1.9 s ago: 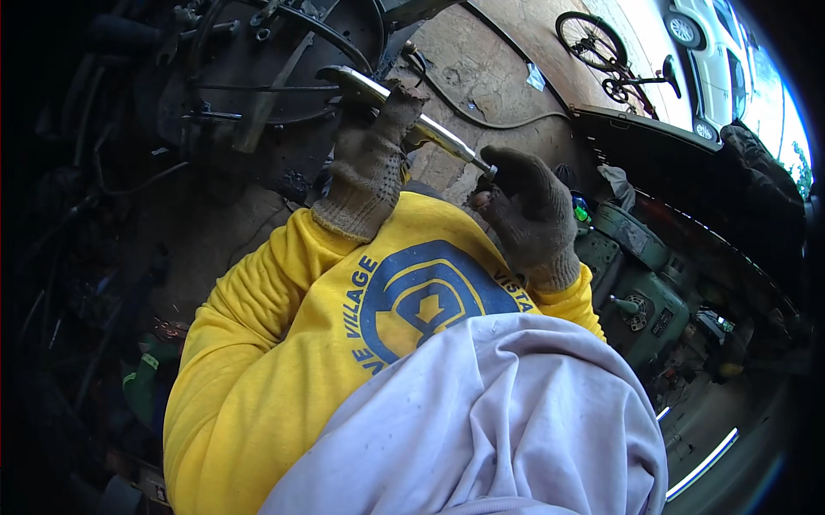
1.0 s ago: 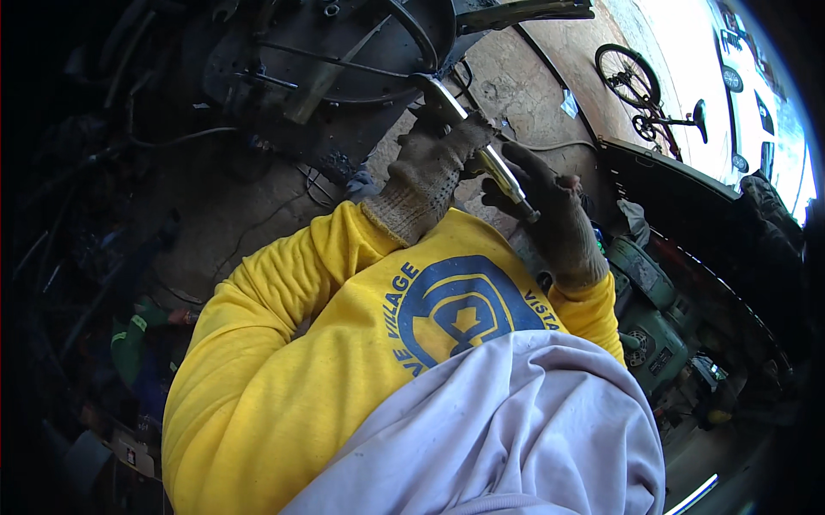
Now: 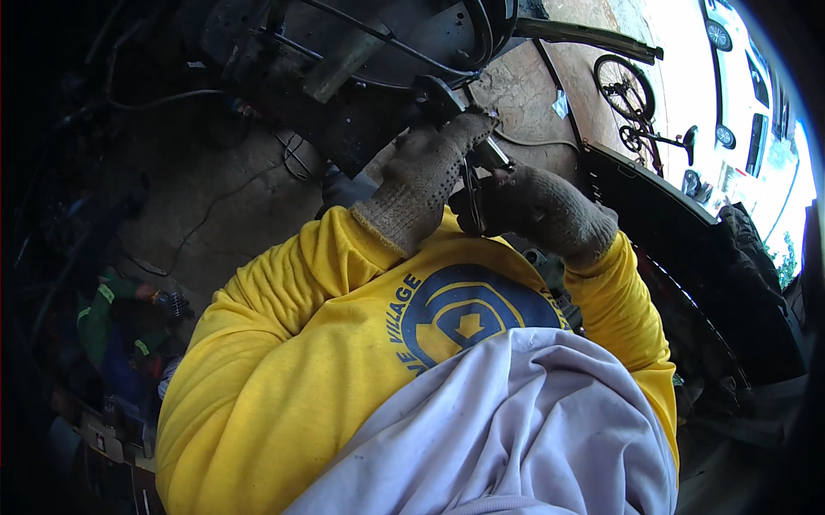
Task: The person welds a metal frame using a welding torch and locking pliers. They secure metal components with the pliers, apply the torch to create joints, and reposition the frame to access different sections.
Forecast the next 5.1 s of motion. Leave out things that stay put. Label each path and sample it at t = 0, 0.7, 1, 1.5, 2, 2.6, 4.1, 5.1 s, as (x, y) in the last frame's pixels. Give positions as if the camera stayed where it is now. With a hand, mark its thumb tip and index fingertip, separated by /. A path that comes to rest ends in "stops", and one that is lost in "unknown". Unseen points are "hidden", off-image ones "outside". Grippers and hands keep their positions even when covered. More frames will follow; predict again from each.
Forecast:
silver locking pliers: (467, 131) (455, 143) (452, 144) (459, 143) (469, 146) (465, 140) (455, 148) (448, 139)
left hand: (465, 155)/(479, 127) (437, 174)/(460, 143) (448, 173)/(453, 142) (468, 190)/(477, 152) (467, 161)/(479, 147) (479, 151)/(474, 143) (381, 150)/(374, 92) (412, 140)/(390, 84)
right hand: (499, 213)/(471, 192) (478, 217)/(459, 169) (467, 219)/(448, 190) (469, 221)/(469, 192) (511, 217)/(527, 200) (507, 193)/(475, 175) (470, 223)/(449, 213) (448, 221)/(448, 197)

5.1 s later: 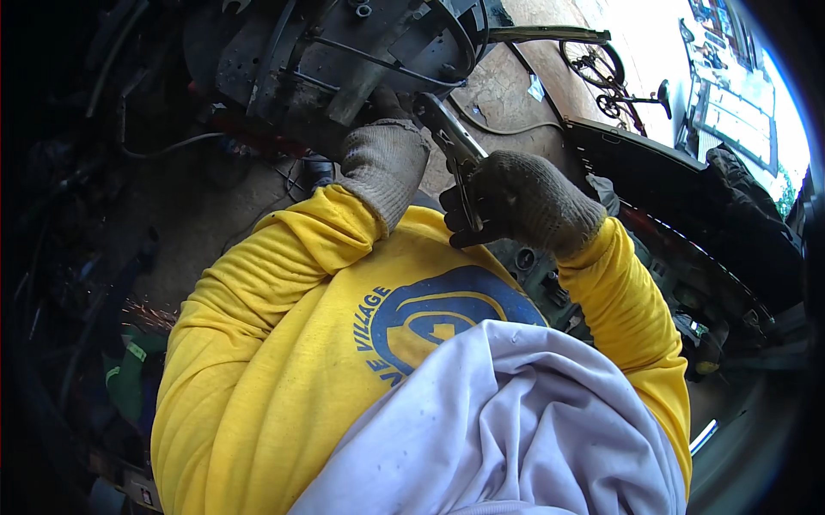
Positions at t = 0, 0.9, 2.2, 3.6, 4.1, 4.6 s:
silver locking pliers: (455, 142) (471, 145) (497, 177) (479, 158) (466, 135) (461, 138)
left hand: (418, 149)/(390, 103) (410, 154)/(400, 138) (483, 184)/(505, 138) (424, 137)/(424, 99) (401, 162)/(369, 109) (403, 157)/(394, 105)
right hand: (469, 208)/(464, 189) (496, 165)/(485, 172) (500, 246)/(532, 212) (527, 191)/(475, 188) (491, 170)/(450, 168) (480, 215)/(466, 193)

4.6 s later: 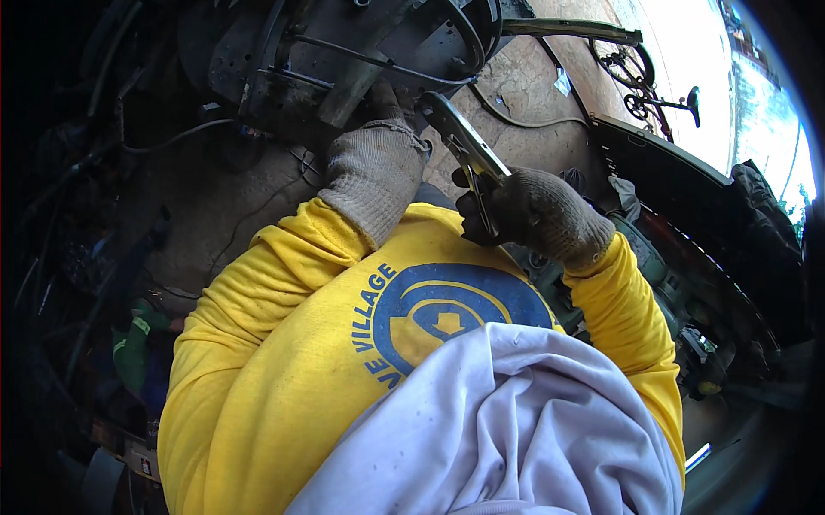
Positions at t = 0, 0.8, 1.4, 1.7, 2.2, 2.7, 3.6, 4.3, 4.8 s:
silver locking pliers: (464, 142) (456, 138) (464, 159) stops
left hand: (408, 154)/(400, 98) (410, 149)/(396, 89) (397, 176)/(415, 142) (392, 193)/(406, 173) (329, 132)/(337, 116) (328, 134)/(331, 111) (312, 110)/(313, 90) (362, 125)/(362, 89) (384, 33)/outside
right hand: (482, 225)/(469, 199) (482, 234)/(470, 209) (533, 155)/(504, 141) (480, 207)/(470, 208) (417, 241)/(430, 225) (422, 235)/(435, 216) (463, 242)/(463, 238) (489, 172)/(486, 170) (489, 108)/(485, 106)

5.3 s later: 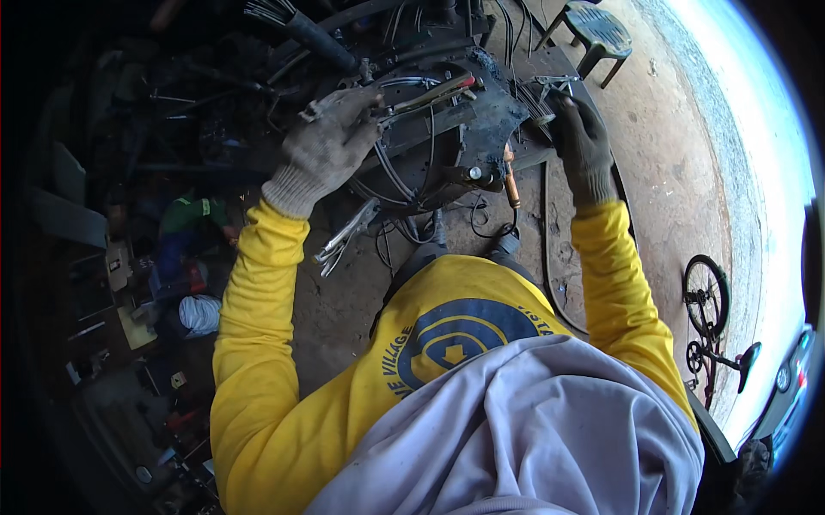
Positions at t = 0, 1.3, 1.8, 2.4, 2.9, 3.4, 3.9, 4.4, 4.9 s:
locking pliers with red-tipped lever: (425, 98) (449, 90) (438, 92) (337, 105) (373, 212) (459, 309) (491, 317) (469, 320) (467, 318)
left hand: (368, 126)/(376, 102) (451, 106)/(457, 81) (435, 113)/(437, 99) (330, 105)/(343, 80) (399, 206)/(434, 174) (470, 270)/(519, 250) (385, 165)/(422, 155) (382, 167)/(421, 157) (391, 179)/(437, 160)
right hand: (560, 101)/(546, 100) (457, 80)/(480, 92) (421, 81)/(413, 72) (492, 294)/(506, 221) (441, 325)/(492, 242) (418, 297)/(550, 259) (527, 346)/(568, 310) (486, 346)/(521, 324) (482, 339)/(518, 321)

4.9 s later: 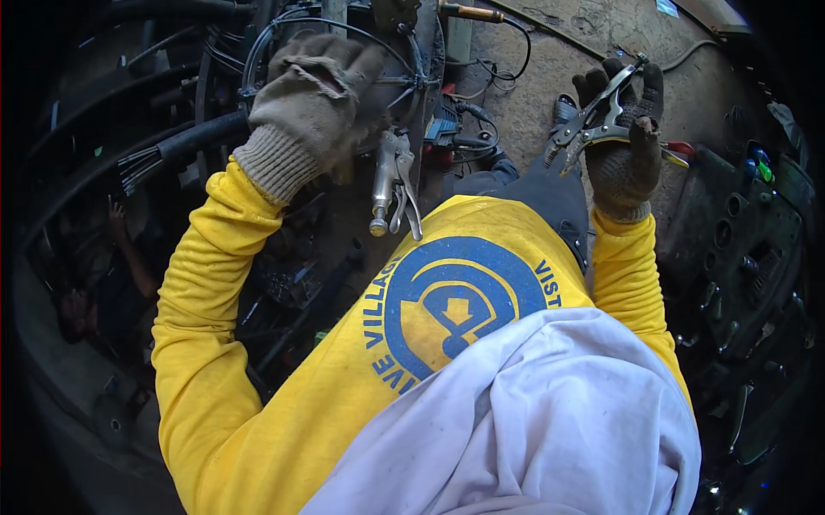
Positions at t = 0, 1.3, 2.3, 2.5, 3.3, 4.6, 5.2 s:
locking pliers with red-tipped lever: (603, 124) (588, 85) (454, 37) (404, 30) hidden (252, 122) (266, 112)
left hand: (371, 109)/(375, 46) (347, 116)/(350, 38) (280, 71)/outside (341, 57)/outside (360, 95)/(363, 28) (231, 120)/(229, 99) (266, 96)/(236, 94)
right hand: (641, 122)/(639, 72) (672, 99)/(626, 44) unknown

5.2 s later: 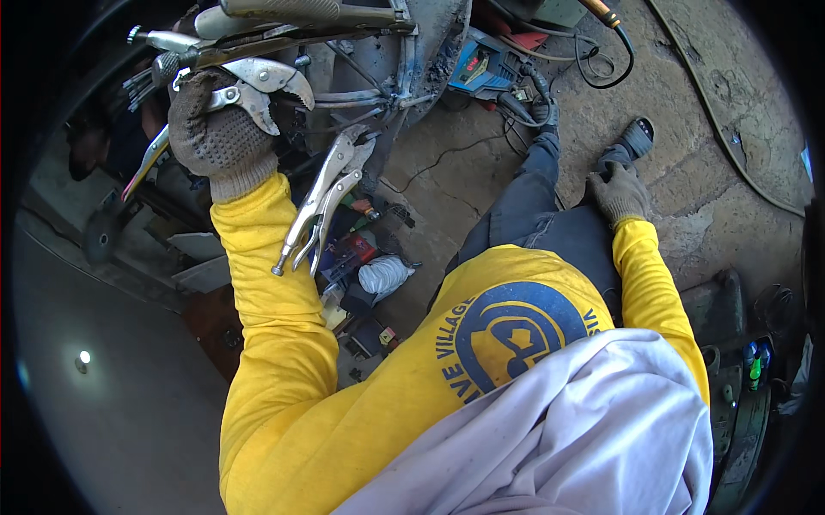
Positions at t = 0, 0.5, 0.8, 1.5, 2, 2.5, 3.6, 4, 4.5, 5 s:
locking pliers with red-tipped lever: (232, 90) (240, 95) (246, 91) (283, 78) (322, 46) (257, 197) (149, 173) (193, 64) outside outside
left hand: (231, 77)/(207, 66) (229, 86)/(208, 73) (239, 84)/(211, 69) (321, 63)/(324, 14) (355, 49)/outside (243, 163)/(125, 88) (178, 198)/(63, 139) (204, 77)/(183, 22) (282, 32)/outside unknown
right hand: (593, 175)/(613, 161) (603, 171)/(620, 160) (602, 165)/(618, 158) (594, 167)/(607, 163) (601, 154)/(614, 144) (468, 205)/(568, 100) unknown

